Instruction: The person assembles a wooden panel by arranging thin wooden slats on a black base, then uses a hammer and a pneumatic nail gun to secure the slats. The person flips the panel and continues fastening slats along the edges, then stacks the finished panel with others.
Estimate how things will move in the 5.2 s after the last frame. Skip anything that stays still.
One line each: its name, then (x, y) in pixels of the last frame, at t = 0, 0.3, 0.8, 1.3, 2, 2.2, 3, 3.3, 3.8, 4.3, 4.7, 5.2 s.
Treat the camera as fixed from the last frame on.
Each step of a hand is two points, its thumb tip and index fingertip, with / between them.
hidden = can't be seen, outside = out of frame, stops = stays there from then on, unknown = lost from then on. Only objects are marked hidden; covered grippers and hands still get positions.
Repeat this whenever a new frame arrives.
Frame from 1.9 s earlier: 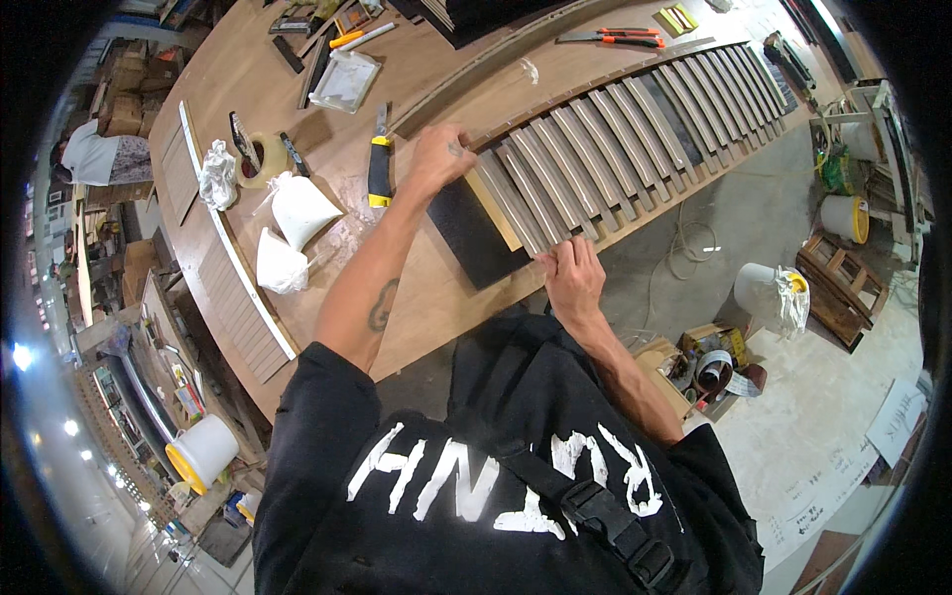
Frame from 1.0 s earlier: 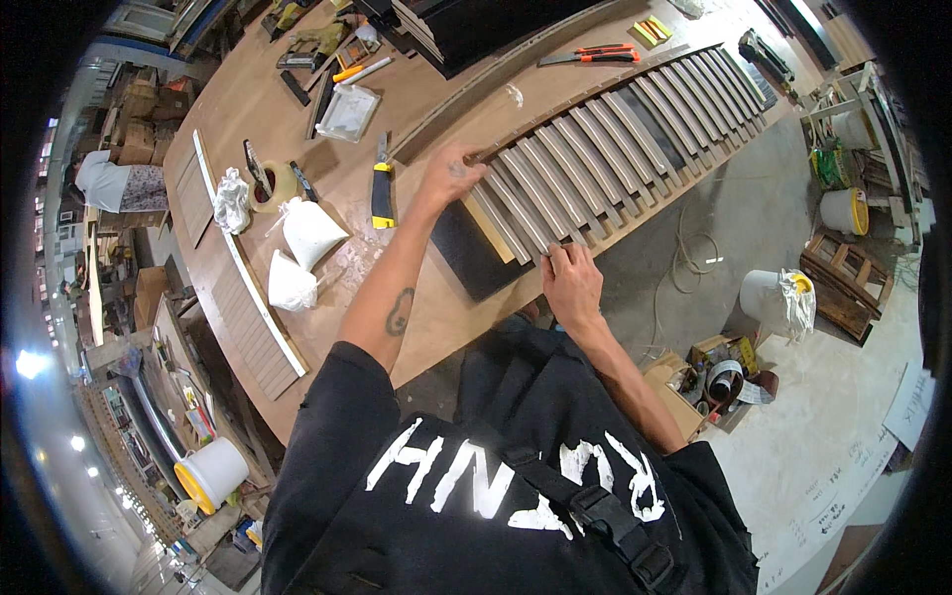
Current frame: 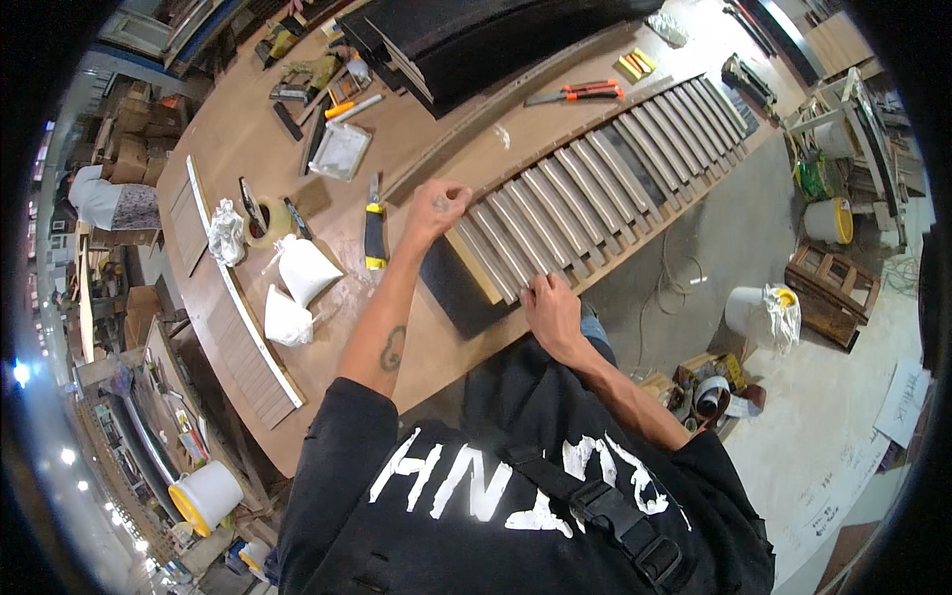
black wooden panel with thin light stripe: (483, 21) (483, 21) (483, 21) (487, 7) (644, 274) (645, 266) (622, 265) (629, 271) (634, 276) (647, 251) (582, 193) (579, 201)
left hand: (470, 188)/(461, 193) (458, 52)/(478, 81) (463, 20)/(478, 53) (471, 47)/(468, 48) (612, 378)/(609, 364) (612, 366)/(614, 360) (586, 356)/(587, 347) (593, 357)/(595, 347) (603, 352)/(609, 351) (625, 333)/(627, 328) (557, 262)/(554, 258) (537, 266)/(532, 261)
right hand: (525, 291)/(533, 287) (577, 224)/(588, 236) (667, 165)/(665, 163) (663, 105)/(654, 112) (781, 223)/(765, 216) (781, 217)/(765, 211) (751, 212)/(738, 213) (752, 210)/(738, 210) (757, 205)/(742, 203) (784, 194)/(767, 188) (736, 138)/(721, 131) (718, 132)/(712, 134)

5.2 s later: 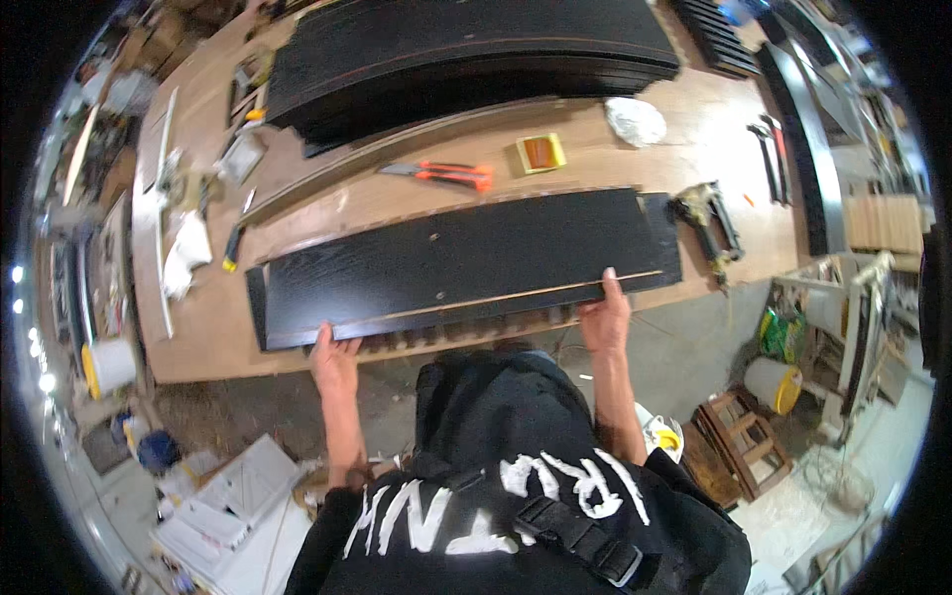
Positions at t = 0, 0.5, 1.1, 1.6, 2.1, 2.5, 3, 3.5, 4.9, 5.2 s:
black wooden panel with thin light stripe: (454, 265) (461, 270) (463, 278) (458, 283) (470, 306) (471, 305) (459, 308) (448, 293) (473, 252) (473, 252)
left hand: (321, 325)/(330, 315) (324, 326)/(333, 319) (341, 319)/(367, 349) (308, 272)/(277, 268) (295, 285)/(268, 273) (290, 284)/(264, 275) (421, 265)/(385, 234) (356, 258)/(335, 234) (551, 258)/(565, 216) (588, 259)/(598, 213)
right hand: (608, 272)/(602, 269) (609, 275)/(601, 274) (623, 279)/(614, 317) (622, 228)/(650, 206) (617, 243)/(654, 219) (604, 235)/(649, 218) (540, 209)/(575, 177) (541, 229)/(568, 194) (643, 203)/(647, 211) (748, 219)/(743, 227)

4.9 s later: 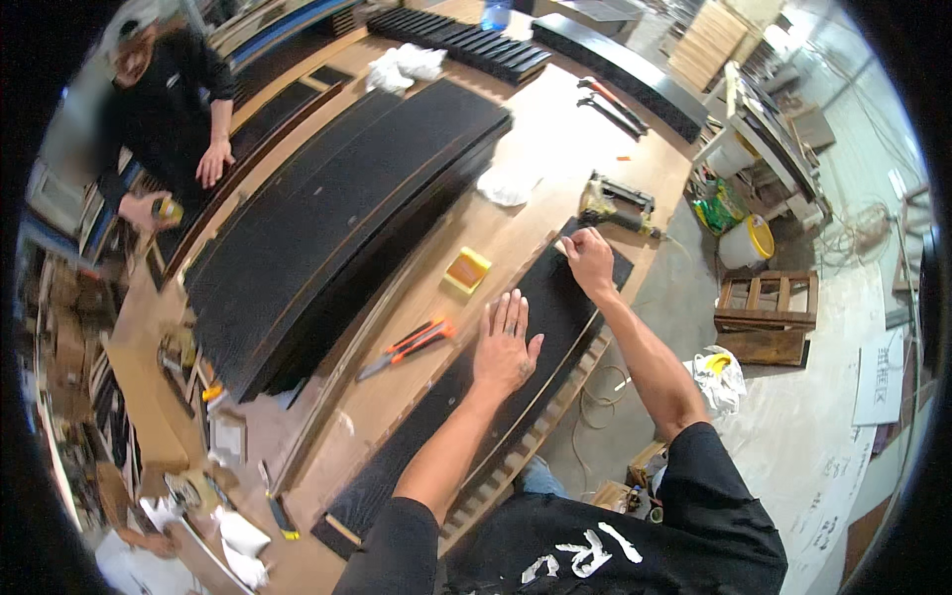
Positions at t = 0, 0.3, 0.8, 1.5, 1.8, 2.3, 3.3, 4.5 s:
claw hammer with orange handle: (613, 103) (613, 103) (618, 102) (642, 359) (622, 370) (556, 481) (513, 448) (485, 458)
left hand: (536, 340)/(521, 303) (561, 317)/(540, 279) unknown
right hand: (562, 241)/(569, 244) (633, 173)/(634, 182) (622, 123)/(627, 126) (634, 366)/(606, 374) (614, 363)/(590, 374) (553, 474)/(526, 493) (515, 445)/(525, 441) (487, 457)/(501, 459)

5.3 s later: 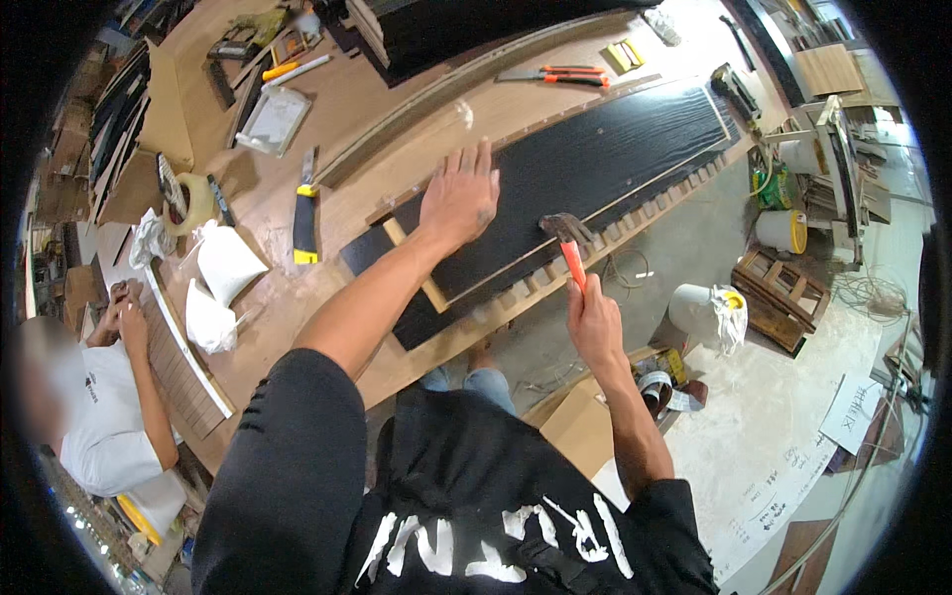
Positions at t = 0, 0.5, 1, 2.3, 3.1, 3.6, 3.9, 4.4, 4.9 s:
claw hammer with orange handle: (576, 268) (672, 208) (719, 177) (668, 48) stops
yellow pneumatic nail gun: (735, 95) (735, 95) (735, 95) (731, 87) (792, 85) (836, 115) (802, 116) (734, 80) (729, 82)
left hand: (495, 171)/(482, 138) (480, 178)/(469, 144) (460, 185)/(451, 150) (696, 113)/(682, 87) (805, 153)/(793, 119) (806, 111)/(794, 108) (767, 139)/(759, 128) (683, 122)/(658, 87) (684, 124)/(657, 90)
right hand: (579, 281)/(589, 286) (660, 219)/(665, 228) (707, 184)/(711, 196) (717, 111)/(722, 79) (784, 87)/(775, 83) (844, 120)/(813, 92) (806, 120)/(795, 102) (737, 94)/(719, 77) (733, 96)/(714, 78)

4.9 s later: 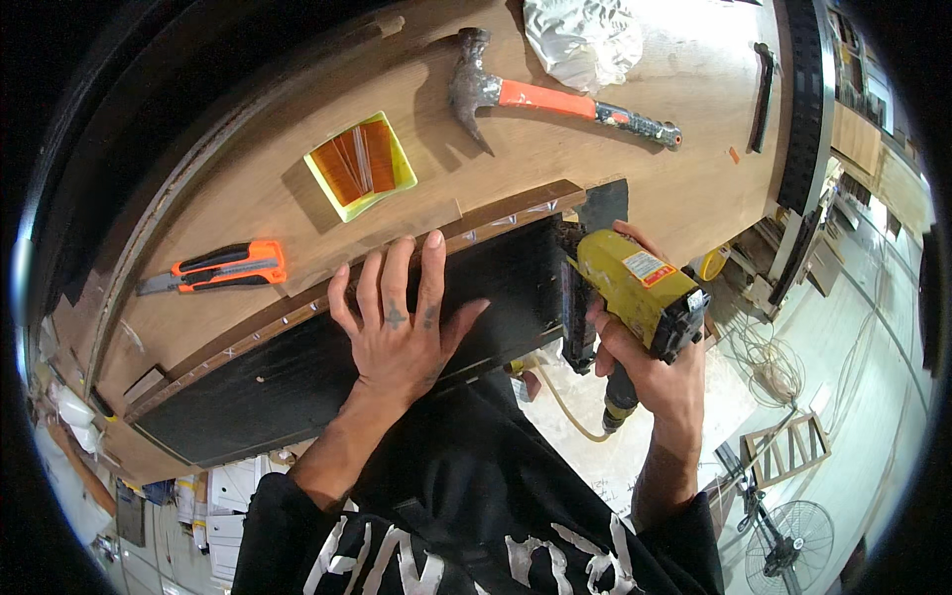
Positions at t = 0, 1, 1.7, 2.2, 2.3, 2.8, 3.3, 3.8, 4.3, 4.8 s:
yellow pneumatic nail gun: (628, 297) (595, 313) (530, 345) (499, 361) (492, 361) (454, 378) (420, 395) (378, 414) (360, 419) (355, 428)
left hand: (477, 303)/(437, 238) (427, 318)/(383, 257) (280, 371)/(223, 334) (261, 379)/(207, 344) (258, 381)/(205, 346) (232, 386)/(185, 355) (236, 387)/(187, 358) (238, 384)/(189, 356) (244, 386)/(196, 359) (238, 388)/(189, 363)
right hand: (607, 331)/(617, 235) (564, 348)/(578, 248) (500, 381)/(517, 273) (466, 412)/(480, 298) (457, 416)/(472, 300) (419, 425)/(435, 311) (381, 437)/(399, 328) (351, 454)/(359, 348) (330, 460)/(336, 355) (330, 469)/(332, 368)

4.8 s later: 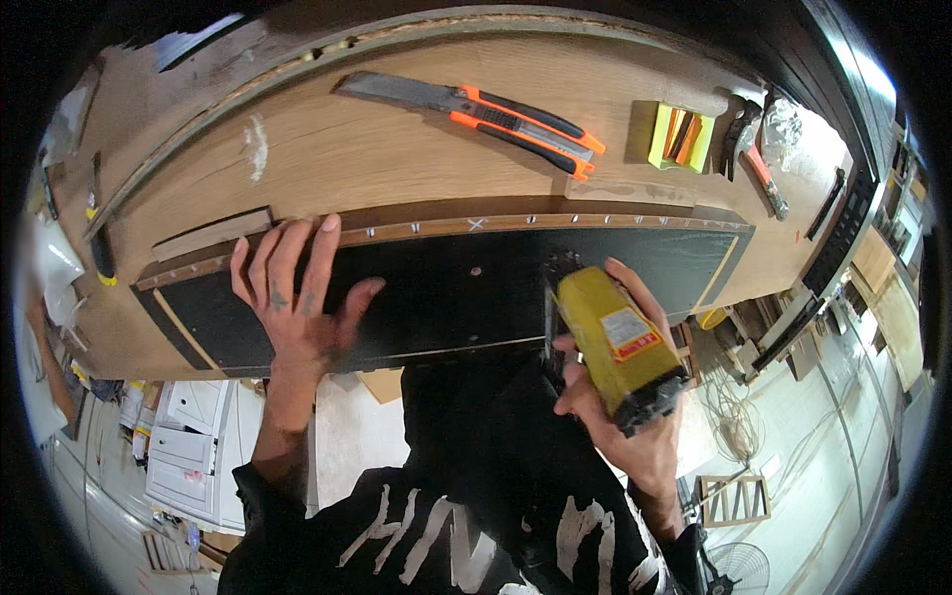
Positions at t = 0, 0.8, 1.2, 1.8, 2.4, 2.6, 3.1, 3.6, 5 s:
yellow pneumatic nail gun: (611, 342) (563, 395) (581, 339) (586, 340) (488, 353) (485, 362) (455, 370) (416, 364) (291, 373)
left hand: (367, 280)/(326, 224) (215, 298)/(168, 255) (207, 307)/(163, 258) (204, 315)/(158, 262) (204, 317)/(154, 268) (204, 317)/(155, 268) (202, 315)/(154, 268) (212, 319)/(158, 268) (217, 318)/(164, 264)
right hand: (570, 386)/(610, 279) (532, 410)/(587, 339) (554, 357)/(600, 274) (548, 355)/(594, 281) (436, 391)/(491, 290) (438, 391)/(492, 292) (413, 390)/(468, 294) (369, 392)/(422, 294) (271, 404)/(297, 300)

